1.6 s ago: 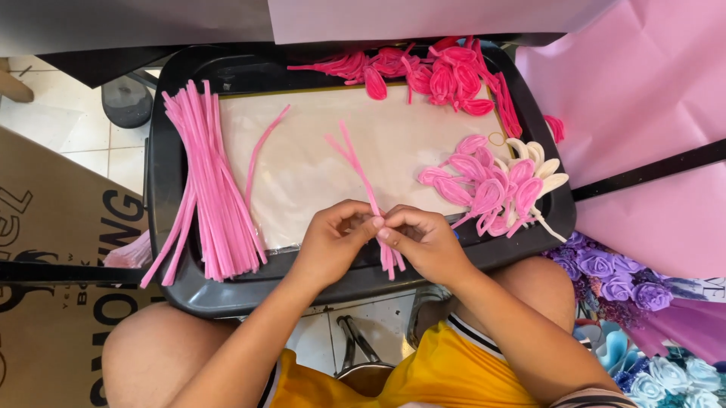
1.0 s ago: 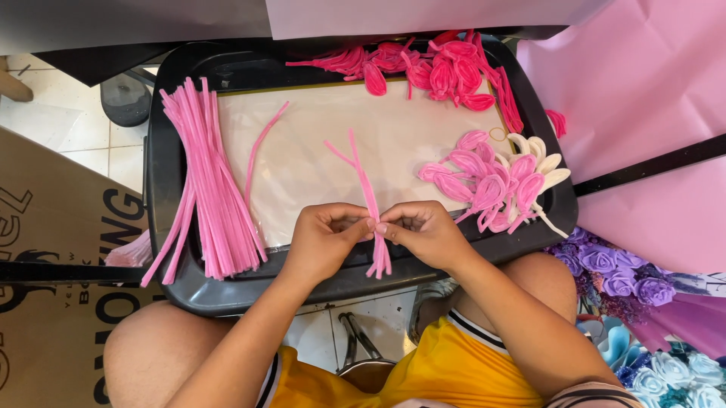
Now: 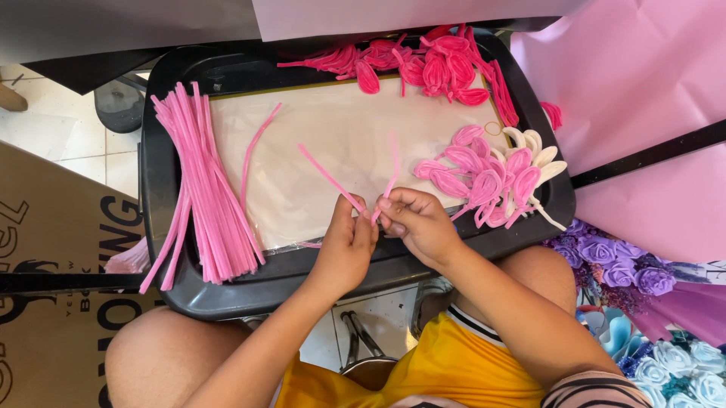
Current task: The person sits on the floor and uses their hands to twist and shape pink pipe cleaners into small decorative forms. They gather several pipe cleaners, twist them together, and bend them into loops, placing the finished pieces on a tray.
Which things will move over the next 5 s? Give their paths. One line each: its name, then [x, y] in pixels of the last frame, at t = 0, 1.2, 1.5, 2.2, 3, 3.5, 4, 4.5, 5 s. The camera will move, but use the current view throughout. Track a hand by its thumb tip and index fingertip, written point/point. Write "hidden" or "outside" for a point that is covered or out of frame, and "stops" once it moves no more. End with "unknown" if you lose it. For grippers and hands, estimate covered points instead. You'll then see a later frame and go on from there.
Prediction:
twisted pink pipe cleaner bunch: [373, 219] [379, 196] [373, 201] [375, 203] [373, 201] [374, 206] [375, 205] [380, 213] [382, 219]
left hand: [365, 215]/[371, 216] [375, 195]/[380, 189] [372, 203]/[372, 197] [369, 206]/[373, 201] [375, 216]/[373, 206] [373, 219]/[370, 205] [377, 216]/[376, 209] [379, 225]/[382, 219] [379, 228]/[382, 224]
right hand: [382, 201]/[383, 208] [372, 209]/[375, 207] [368, 215]/[374, 213] [376, 212]/[380, 212] [375, 213]/[378, 211] [372, 205]/[372, 201] [374, 206]/[377, 207] [380, 220]/[382, 214] [383, 227]/[384, 224]

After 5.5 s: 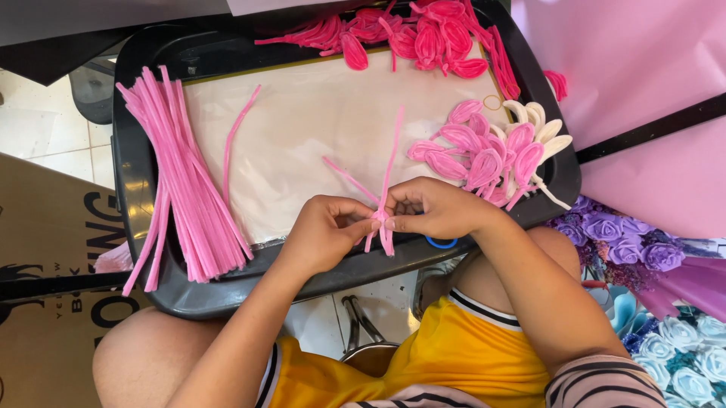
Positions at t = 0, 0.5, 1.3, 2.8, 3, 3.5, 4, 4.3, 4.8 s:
twisted pink pipe cleaner bunch: [381, 215] [374, 203] [370, 196] [369, 196] [373, 198] [368, 199] [372, 203] [374, 202] [374, 197]
left hand: [375, 227]/[381, 220] [373, 218]/[381, 210] [376, 208]/[374, 196] [372, 206]/[369, 202] [376, 211]/[371, 205] [371, 210]/[373, 201] [378, 209]/[385, 205] [377, 200]/[388, 202] [379, 203]/[394, 205]
right hand: [387, 226]/[388, 224] [373, 201]/[371, 202] [374, 197]/[368, 195] [374, 212]/[373, 209] [373, 209]/[370, 209] [374, 201]/[370, 197] [369, 199]/[370, 203] [371, 195]/[371, 195] [376, 188]/[371, 184]

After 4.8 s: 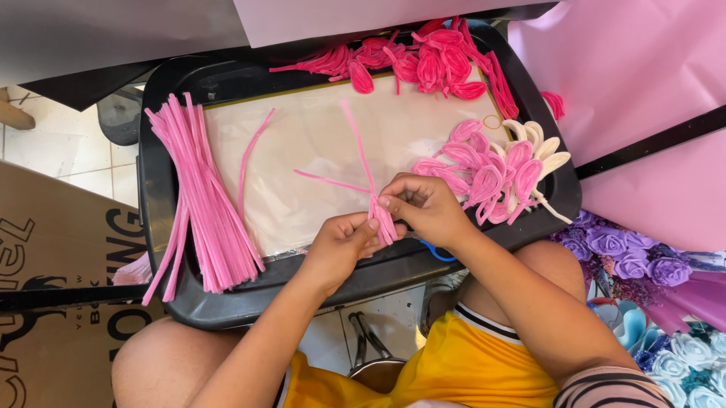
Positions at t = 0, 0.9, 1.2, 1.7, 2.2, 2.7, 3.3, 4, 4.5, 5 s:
twisted pink pipe cleaner bunch: [379, 211] [377, 211] [372, 210] [380, 211] [377, 206] [370, 211] [365, 211] [378, 231] [416, 164] [363, 205]
left hand: [383, 216]/[398, 218] [368, 227]/[382, 232] [377, 223]/[394, 227] [384, 229]/[400, 246] [373, 220]/[400, 221] [382, 219]/[386, 246] [371, 221]/[380, 246] [384, 242]/[379, 276] [376, 219]/[380, 190] [353, 200]/[374, 185]
right hand: [381, 202]/[376, 198] [381, 215]/[382, 219] [373, 215]/[371, 217] [372, 225]/[369, 226] [372, 205]/[376, 214] [368, 216]/[368, 211] [381, 202]/[379, 204] [368, 246]/[364, 240] [418, 167]/[423, 178] [367, 208]/[366, 213]

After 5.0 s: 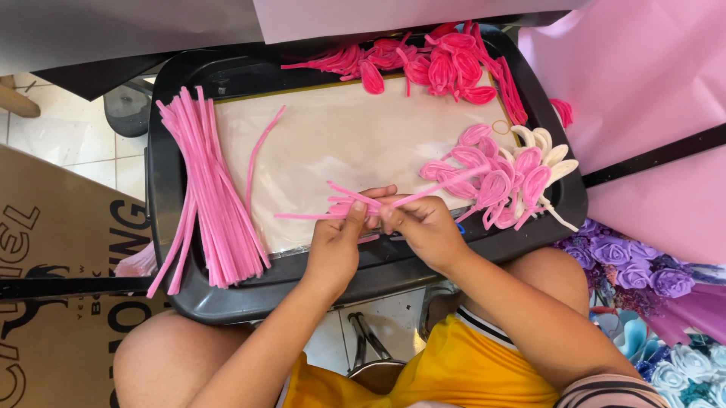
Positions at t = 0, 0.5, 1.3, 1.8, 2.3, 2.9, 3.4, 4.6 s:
twisted pink pipe cleaner bunch: [372, 206] [364, 223] [369, 223] [375, 224] [373, 230] [374, 240] [365, 233] [390, 211]
left hand: [363, 200]/[385, 186] [363, 222]/[385, 244] [381, 228]/[390, 254] [381, 227]/[394, 246] [388, 239]/[399, 258] [386, 248]/[395, 271] [394, 266]/[395, 259] [379, 214]/[390, 212]
right hand: [376, 210]/[374, 214] [388, 231]/[383, 220] [373, 220]/[372, 225] [374, 216]/[379, 225] [374, 226]/[373, 230] [369, 230]/[370, 235] [351, 243]/[358, 249] [388, 194]/[389, 208]

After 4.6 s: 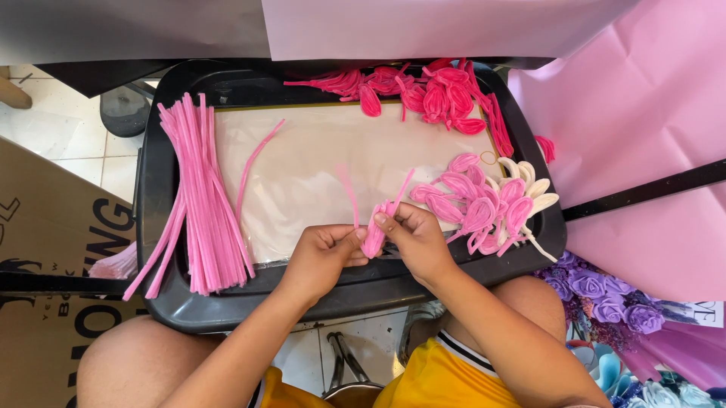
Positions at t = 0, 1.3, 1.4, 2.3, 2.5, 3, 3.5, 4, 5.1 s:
twisted pink pipe cleaner bunch: [377, 229] [370, 245] [367, 245] [363, 250] [365, 250] [357, 243] [357, 253] stops
left hand: [366, 231]/[377, 230] [372, 242]/[379, 258] [373, 240]/[383, 253] [367, 274]/[376, 274] [370, 276]/[379, 273] [360, 262]/[379, 258] [365, 272]/[382, 282] [359, 240]/[365, 230] [366, 245]/[375, 256]
right hand: [376, 212]/[376, 227] [362, 231]/[365, 239] [362, 230]/[364, 236] [364, 241]/[365, 242] [365, 242]/[366, 243] [362, 243]/[362, 240] [354, 245]/[354, 248] [354, 235]/[354, 240] [357, 235]/[356, 238]

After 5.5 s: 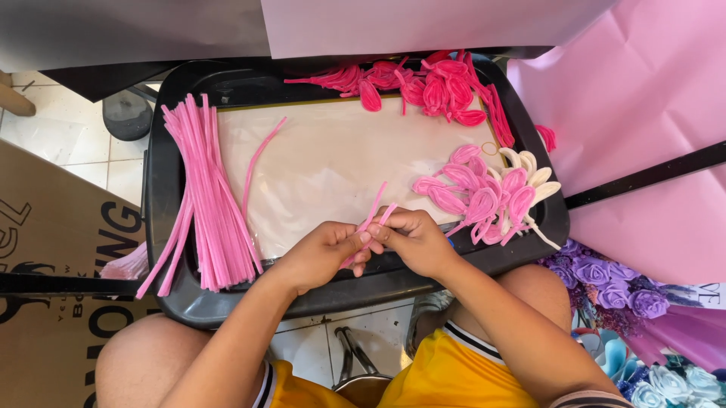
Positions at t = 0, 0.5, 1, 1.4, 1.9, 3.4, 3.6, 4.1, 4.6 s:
twisted pink pipe cleaner bunch: [363, 240] [367, 232] [370, 244] [364, 240] [370, 253] [363, 237] [365, 236] [376, 244] [377, 248]
left hand: [369, 231]/[370, 254] [372, 229]/[376, 250] [373, 251]/[371, 272] [366, 246]/[363, 267] [368, 254]/[363, 277] [364, 242]/[366, 265] [366, 240]/[368, 263] [371, 247]/[371, 271] [378, 252]/[373, 276]
right hand: [364, 227]/[361, 239] [378, 226]/[379, 231] [374, 246]/[374, 246] [370, 238]/[370, 239] [376, 253]/[380, 258] [375, 234]/[369, 229] [376, 235]/[365, 229] [384, 245]/[388, 261] [383, 250]/[390, 264]

